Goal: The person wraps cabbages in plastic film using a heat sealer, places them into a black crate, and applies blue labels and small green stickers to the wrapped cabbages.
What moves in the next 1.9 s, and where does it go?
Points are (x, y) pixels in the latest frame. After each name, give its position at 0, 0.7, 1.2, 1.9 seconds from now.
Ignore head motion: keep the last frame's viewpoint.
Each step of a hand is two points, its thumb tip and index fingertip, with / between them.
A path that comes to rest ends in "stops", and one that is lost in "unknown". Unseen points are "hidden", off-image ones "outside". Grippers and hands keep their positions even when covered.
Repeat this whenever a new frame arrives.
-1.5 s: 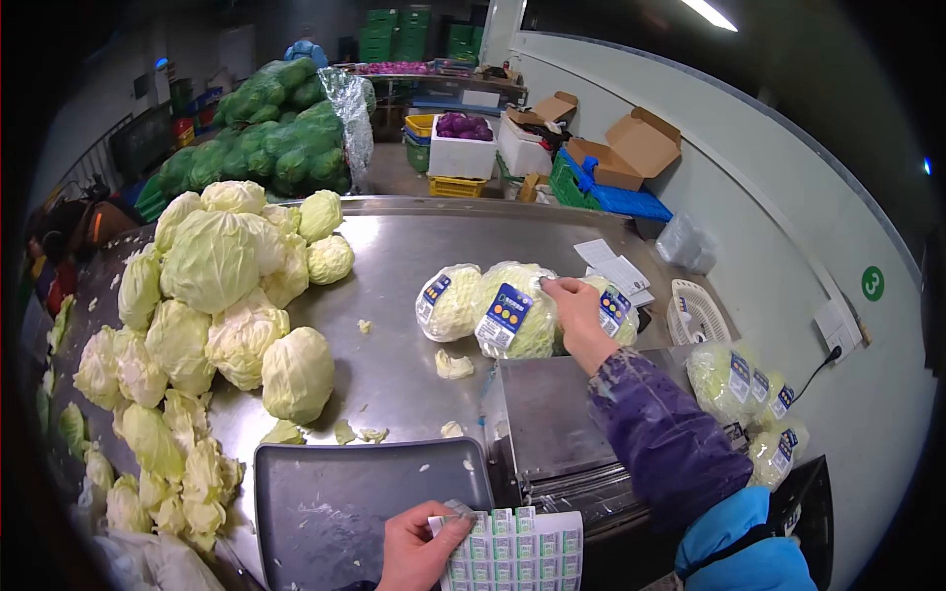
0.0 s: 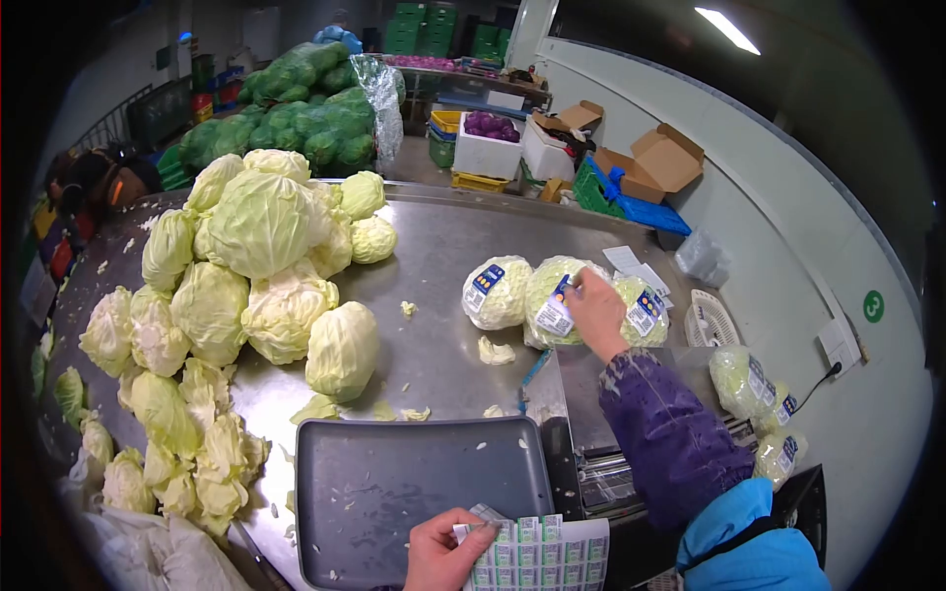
sheet of small green stickers: (538, 561) (485, 517) (463, 515) (441, 490)
small green sticker: hidden (471, 473) (490, 255) (495, 269)
left hand: (493, 525)/(489, 539) (431, 481)/(439, 490) (404, 490)/(413, 499) (408, 494)/(414, 504)
right hand: (568, 292)/(576, 295) (486, 467)/(482, 444) (502, 259)/(502, 260) (496, 265)/(497, 273)

